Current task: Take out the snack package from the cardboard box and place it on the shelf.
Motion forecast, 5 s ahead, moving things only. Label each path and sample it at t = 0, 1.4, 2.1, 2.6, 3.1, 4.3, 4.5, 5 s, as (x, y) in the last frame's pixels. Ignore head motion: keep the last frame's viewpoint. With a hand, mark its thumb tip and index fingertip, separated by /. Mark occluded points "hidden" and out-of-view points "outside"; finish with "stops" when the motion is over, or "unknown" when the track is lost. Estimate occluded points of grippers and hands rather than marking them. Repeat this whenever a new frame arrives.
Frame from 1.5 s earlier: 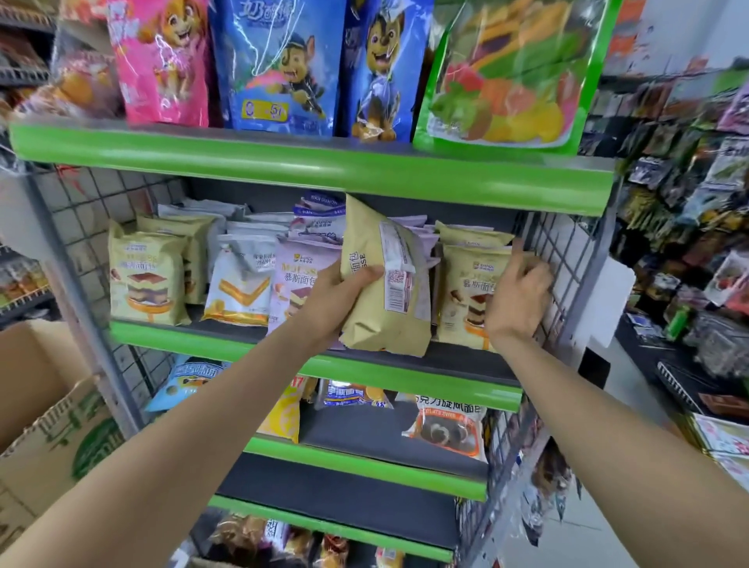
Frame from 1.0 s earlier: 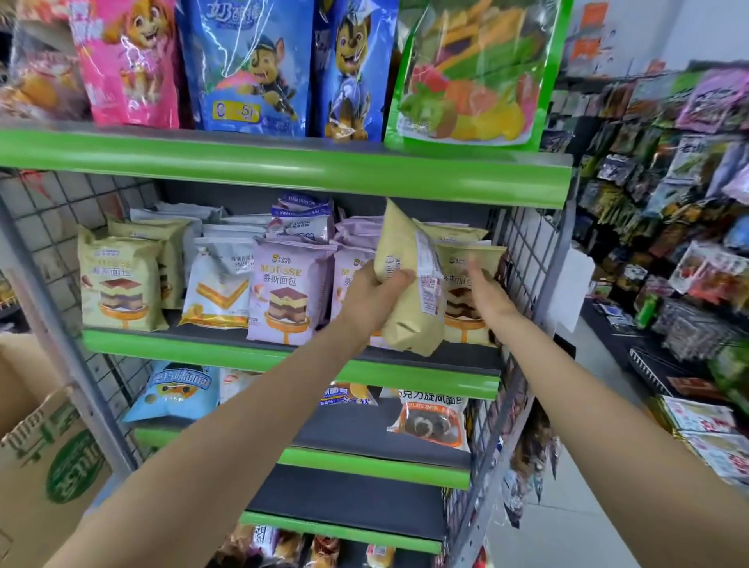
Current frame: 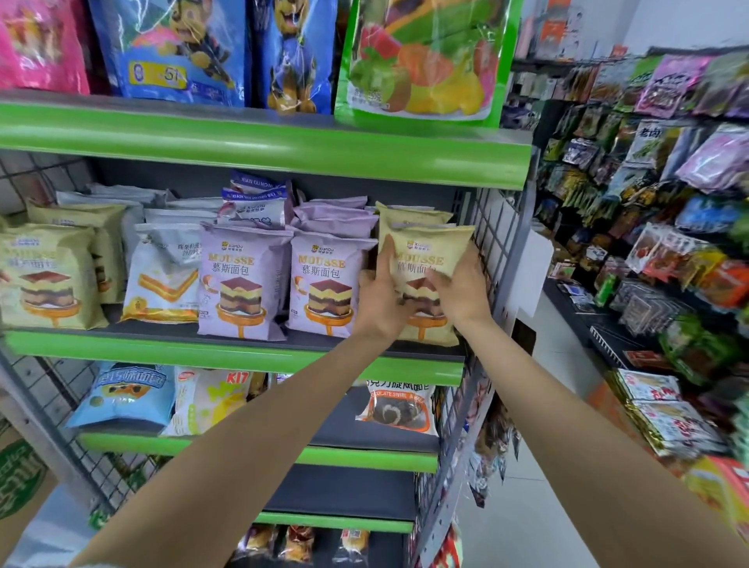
yellow mousse cake package: (427, 281) hidden hidden hidden hidden (448, 302) stops
pale yellow cream puff package: hidden outside outside outside outside (201, 258) (180, 257) (138, 279)
white and gold snack package: hidden outside outside outside outside (91, 290) (43, 274) (10, 276)
left hand: (412, 300)/(386, 236) outside outside outside outside (120, 286)/(69, 255) (75, 265)/(5, 233) (49, 270)/outside
right hand: (430, 272)/(461, 237) outside outside/(10, 406) outside outside (176, 250)/(188, 250) (146, 250)/(179, 243) (154, 278)/(108, 207)

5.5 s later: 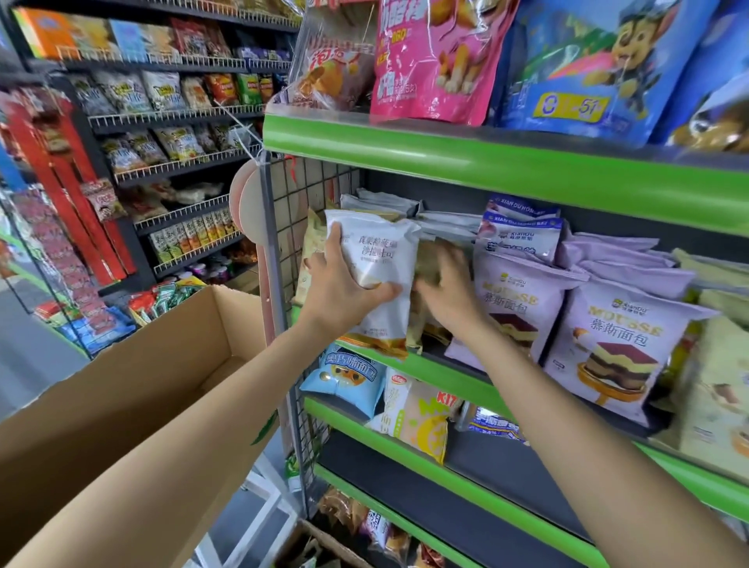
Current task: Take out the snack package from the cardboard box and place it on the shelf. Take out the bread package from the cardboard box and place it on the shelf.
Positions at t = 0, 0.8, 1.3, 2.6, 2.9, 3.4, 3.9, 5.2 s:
pale yellow cream puff package: (426, 281) (399, 291) (399, 291) (399, 291) hidden hidden hidden hidden
white and gold snack package: (374, 281) (631, 365) (620, 366) hidden hidden hidden hidden hidden
pair of green-white chocolate bread packages: hidden hidden hidden outside outside outside outside (342, 512)
left hand: (401, 286)/(337, 223) (608, 371)/(595, 296) (603, 399)/(617, 279) (240, 559)/(238, 558) outside outside outside (339, 535)/(323, 556)
right hand: (409, 275)/(412, 242) (641, 344)/(665, 309) (634, 373)/(654, 325) (307, 551)/(317, 561) outside outside/(299, 559) outside (357, 498)/(347, 483)

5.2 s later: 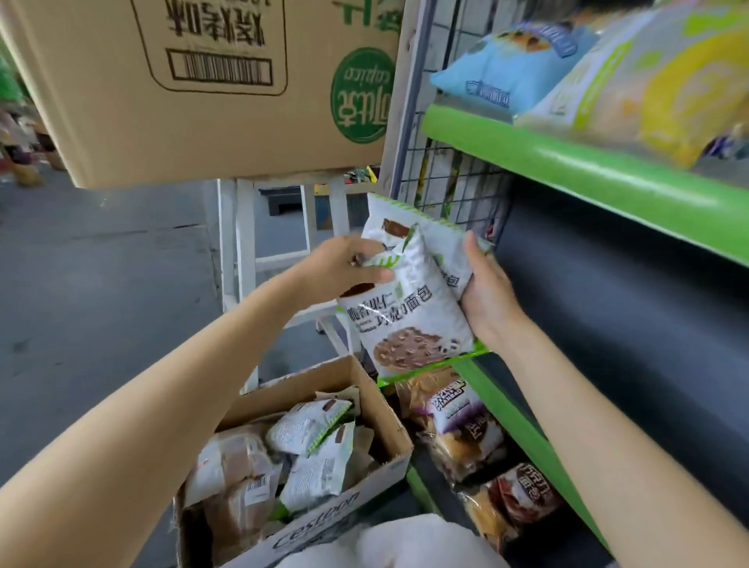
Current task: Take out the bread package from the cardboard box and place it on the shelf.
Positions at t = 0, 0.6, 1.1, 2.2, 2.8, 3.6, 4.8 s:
pair of green-white chocolate bread packages: (410, 299) (460, 276) (517, 250) (525, 238) stops
green-white chocolate bread package: (318, 468) (318, 468) (318, 468) (318, 468) (318, 468) (313, 399) (483, 240)
green-white chocolate bread package: (307, 425) (307, 425) (307, 425) (307, 425) (311, 420) (313, 373) (412, 250)
left hand: (396, 272)/(359, 268) (474, 231)/(476, 222) (474, 260)/(480, 224) (454, 261)/(459, 258) (287, 411)/(298, 400) (285, 384)/(296, 369) (405, 207)/(410, 215)
right hand: (448, 238)/(438, 241) (473, 243)/(488, 233) (503, 233)/(558, 234) (471, 272)/(481, 264) (333, 411)/(336, 398) (350, 372)/(346, 369) (519, 229)/(517, 236)

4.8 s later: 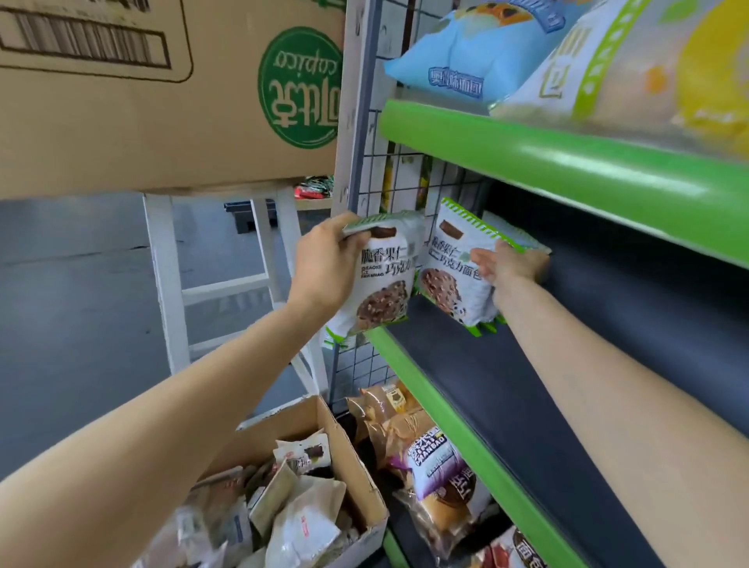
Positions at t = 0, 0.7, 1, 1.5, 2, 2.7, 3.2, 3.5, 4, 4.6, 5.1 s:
green-white chocolate bread package: (459, 267) (473, 258) stops
green-white chocolate bread package: (377, 275) (426, 287) (432, 287) (427, 287) (424, 280) stops
white dark-bread packet: hidden hidden hidden hidden (275, 491) (275, 491) (274, 485) (283, 456) (277, 370) (537, 303) (542, 300)
translucent bread bag with red label: (119, 544) (119, 544) (119, 544) (119, 544) (119, 544) (119, 544) (138, 538) (140, 548) hidden hidden hidden
left hand: (359, 226)/(366, 236) (407, 235)/(402, 222) (406, 289)/(416, 247) (414, 304)/(420, 258) (355, 318)/(362, 303) (194, 555)/(193, 494) (197, 556)/(195, 490) (209, 532)/(198, 495) (260, 407)/(261, 397) (506, 336)/(469, 294) (481, 339)/(494, 278)
right hand: (501, 248)/(500, 256) (441, 258)/(440, 249) (432, 270)/(478, 260) (439, 280)/(461, 245) (391, 310)/(390, 291) (245, 523)/(249, 476) (245, 497)/(255, 497) (268, 476)/(277, 475) (277, 415)/(321, 374) (523, 346)/(544, 334) (539, 332)/(572, 333)

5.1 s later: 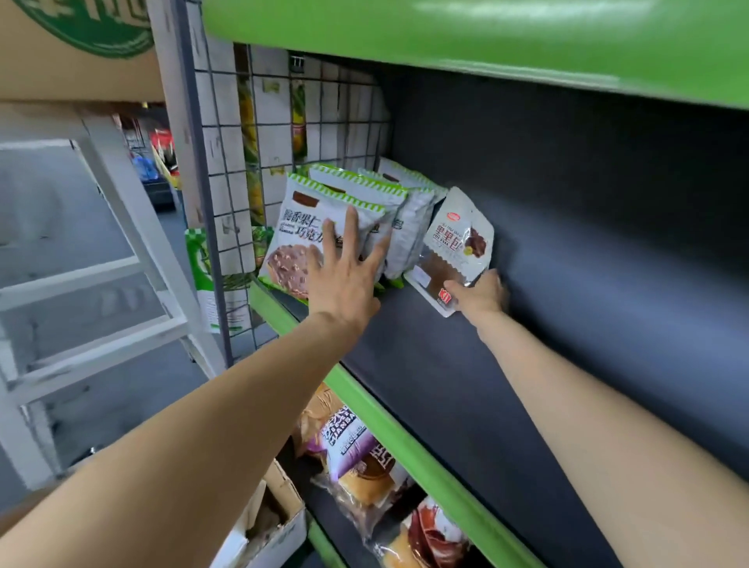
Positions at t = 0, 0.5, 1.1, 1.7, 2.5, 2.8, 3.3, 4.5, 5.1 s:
white dark-bread packet: (215, 458) (215, 458) (215, 458) (198, 481) (255, 317) (488, 293) (511, 303) (521, 307) (541, 307)
clear bread packet with blue label: (142, 534) (142, 534) (142, 534) (134, 517) (167, 438) (386, 345) (428, 285) (433, 265) (423, 277)
left hand: (381, 294)/(386, 222) (367, 289)/(365, 249) (129, 474)/(143, 473) (148, 522)/(159, 498) (137, 306)/(148, 326) (363, 230)/(374, 246) (417, 218)/(416, 227) (462, 295)/(433, 257) (234, 355)/(250, 354)
right hand: (443, 280)/(476, 277) (412, 298)/(431, 282) (193, 463)/(203, 441) (215, 455)/(219, 453) (312, 274)/(317, 295) (517, 253)/(507, 264) (551, 280)/(530, 273) (533, 308)/(544, 257) (291, 352)/(277, 346)

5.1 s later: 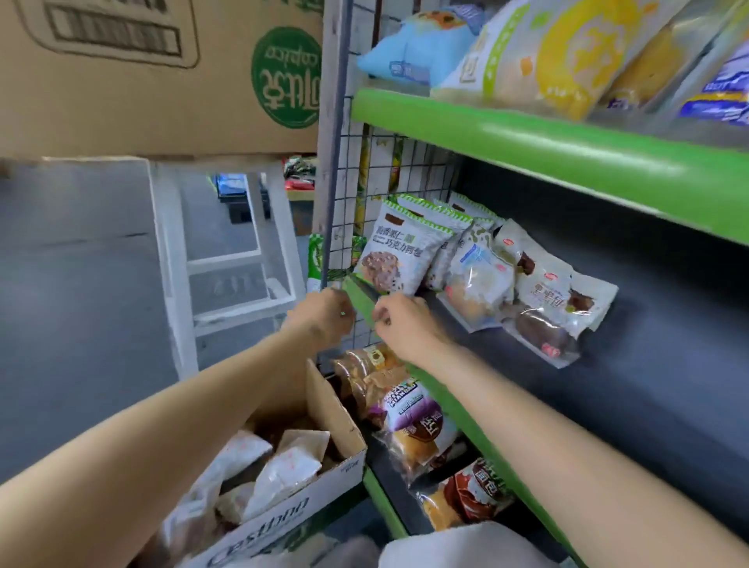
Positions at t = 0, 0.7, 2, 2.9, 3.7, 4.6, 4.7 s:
white dark-bread packet: hidden (136, 468) (161, 485) (232, 328) (495, 323) (520, 360) (523, 359)
white dark-bread packet: hidden hidden (186, 473) (338, 308) (546, 342) (559, 321) (564, 317)
translucent bread bag with red label: (234, 459) (216, 455) (239, 432) (239, 432) hidden hidden hidden
left hand: (343, 317)/(351, 320) (181, 479)/(180, 445) (159, 460)/(160, 464) (209, 270)/(225, 275) (488, 261)/(505, 269) (519, 308)/(539, 298) (517, 301)/(537, 282)
right hand: (381, 319)/(370, 315) (235, 472)/(236, 428) (188, 465)/(198, 465) (378, 258)/(383, 252) (563, 305)/(563, 300) (566, 316)/(561, 303) (577, 312)/(573, 290)

